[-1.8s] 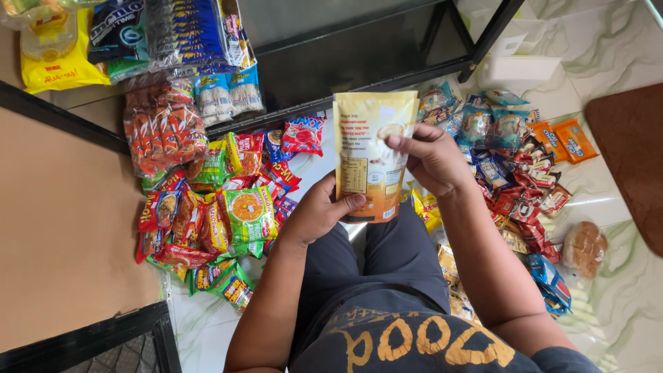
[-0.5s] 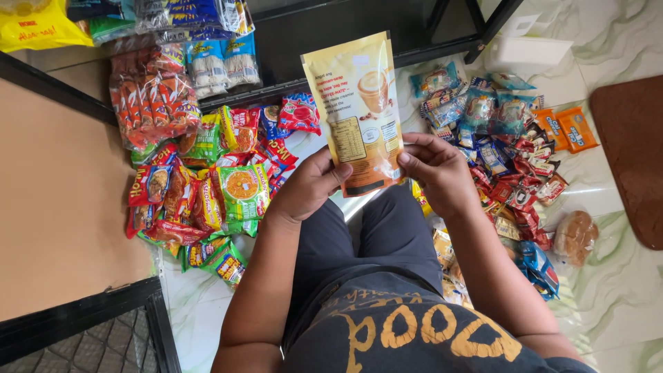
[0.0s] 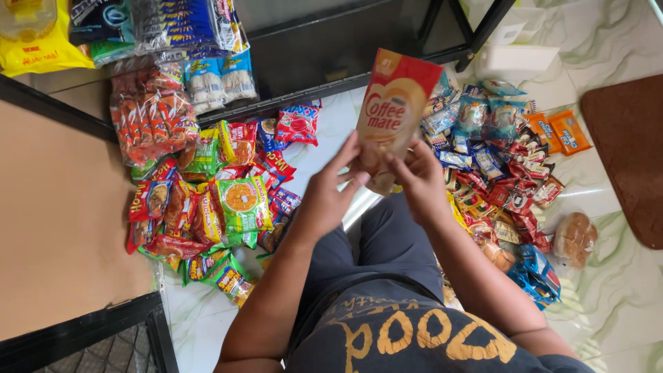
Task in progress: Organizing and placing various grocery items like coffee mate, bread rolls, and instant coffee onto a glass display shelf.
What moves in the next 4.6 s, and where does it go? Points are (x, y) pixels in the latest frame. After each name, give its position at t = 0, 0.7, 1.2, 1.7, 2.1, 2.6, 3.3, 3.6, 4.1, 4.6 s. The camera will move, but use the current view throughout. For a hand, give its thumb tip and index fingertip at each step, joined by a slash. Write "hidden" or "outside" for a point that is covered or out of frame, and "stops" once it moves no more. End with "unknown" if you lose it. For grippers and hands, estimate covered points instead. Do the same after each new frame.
Coffee mate creamer pouch: (394, 119) (388, 97) hidden outside outside outside outside outside hidden hidden
left hand: (368, 176)/(352, 131) (343, 141)/(340, 134) outside outside outside outside outside outside outside (414, 66)/(419, 40)
right hand: (386, 159)/(389, 140) (405, 137)/(404, 119) outside outside outside outside outside outside outside (492, 91)/(475, 79)

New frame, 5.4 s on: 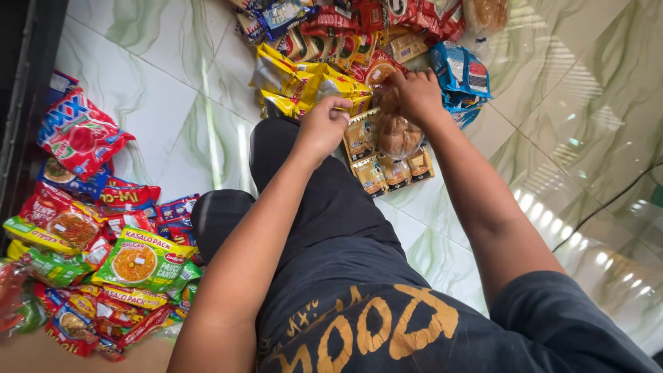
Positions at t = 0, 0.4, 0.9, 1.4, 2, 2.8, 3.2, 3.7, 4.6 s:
clear bag of bread rolls: (398, 122) (365, 91) (219, 186) (207, 270) (178, 302) (164, 278) (168, 300) (154, 307) (97, 263)
left hand: (347, 116)/(350, 106) (331, 134)/(314, 114) (177, 219)/(159, 185) (134, 249)/(146, 220) (140, 289)/(104, 274) (120, 290)/(85, 223) (205, 312)/(133, 255) (165, 333)/(125, 347) (160, 281)/(161, 276)
right hand: (397, 112)/(394, 77) (377, 98)/(377, 68) (285, 159)/(267, 91) (201, 240)/(181, 190) (201, 260)/(162, 215) (180, 225)/(152, 178) (111, 206)/(88, 164) (110, 113)/(92, 122) (77, 73)/(74, 95)

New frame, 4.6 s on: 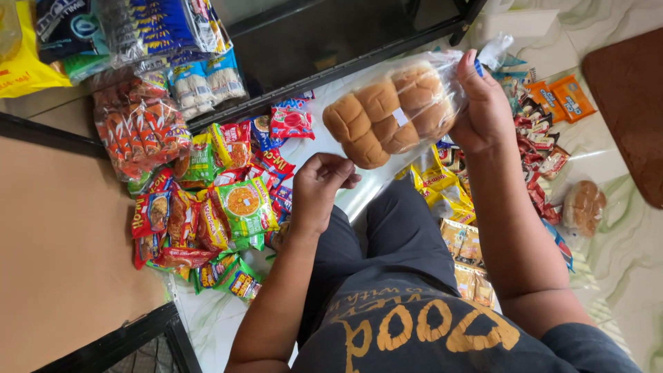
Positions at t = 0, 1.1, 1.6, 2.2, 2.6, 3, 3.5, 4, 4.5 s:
clear bag of bread rolls: (392, 112) (380, 149) (381, 141) (364, 120) (378, 173) (381, 180) (374, 172) (380, 175) (381, 182)
left hand: (348, 164)/(345, 165) (360, 149)/(354, 130) (354, 120)/(354, 106) (320, 113)/(323, 94) (273, 133)/(341, 150) (371, 187)/(375, 161) (371, 164)/(365, 141) (369, 166)/(366, 145) (338, 145)/(353, 137)
right hand: (473, 51)/(447, 59) (397, 141)/(382, 118) (402, 140)/(385, 116) (406, 135)/(391, 117) (413, 160)/(398, 131) (410, 143)/(399, 121) (396, 155)/(385, 134) (421, 124)/(405, 122) (417, 119)/(401, 120)

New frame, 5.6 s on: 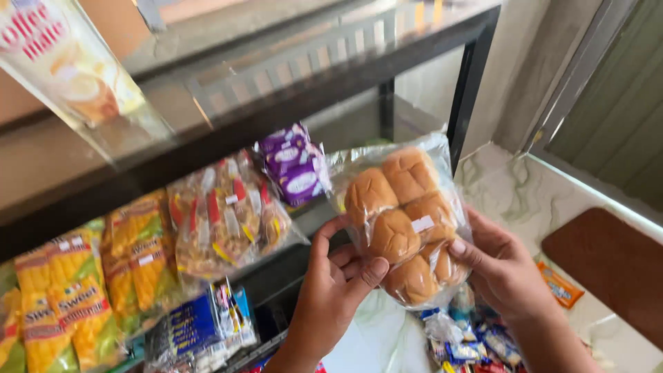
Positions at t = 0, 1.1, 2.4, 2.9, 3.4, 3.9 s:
clear bag of bread rolls: (402, 223) (376, 37) hidden hidden hidden hidden
clear bag of bread rolls: hidden hidden hidden (624, 342) (498, 319) (417, 346)
left hand: (382, 265)/(352, 218) (343, 13)/(353, 22) (428, 275)/(430, 274) (468, 327)/(470, 328) (499, 312)/(481, 308) (403, 322)/(405, 320)
right hand: (455, 240)/(441, 201) (392, 7)/(393, 28) unknown

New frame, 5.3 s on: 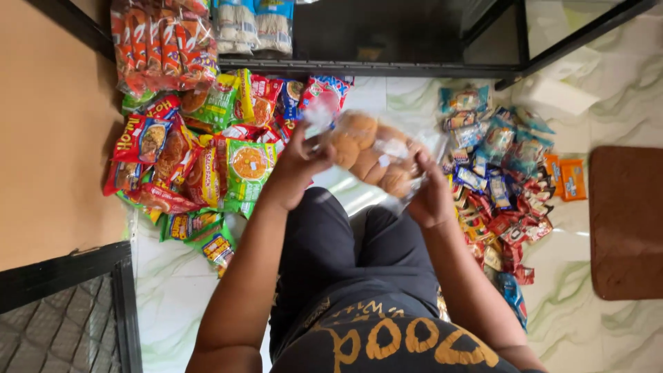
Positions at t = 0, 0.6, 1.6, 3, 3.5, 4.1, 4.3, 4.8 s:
clear bag of bread rolls: (375, 155) (368, 170) (366, 158) (376, 179) (383, 177) (366, 196) (385, 170) (388, 167)
left hand: (335, 145)/(323, 119) (359, 112)/(351, 121) (370, 133)/(361, 122) (350, 159)/(348, 151) (383, 188)/(370, 152) (361, 159)/(354, 154) (346, 180)/(344, 170) (354, 162)/(348, 138)
right hand: (422, 156)/(406, 143) (405, 171)/(397, 139) (388, 140)/(382, 123) (399, 171)/(384, 157) (393, 184)/(387, 161) (393, 169)/(388, 162) (431, 152)/(425, 149) (449, 174)/(432, 151)

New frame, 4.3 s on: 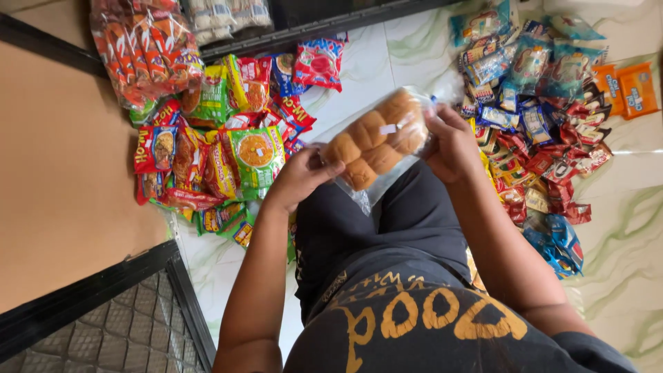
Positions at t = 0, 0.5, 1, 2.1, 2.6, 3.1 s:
clear bag of bread rolls: (378, 140) (375, 138) (372, 126) hidden hidden hidden
left hand: (338, 158)/(337, 147) (336, 140)/(329, 115) (289, 109)/(318, 101) unknown
right hand: (425, 111)/(419, 109) (442, 135)/(424, 110) (429, 153)/(417, 120) unknown

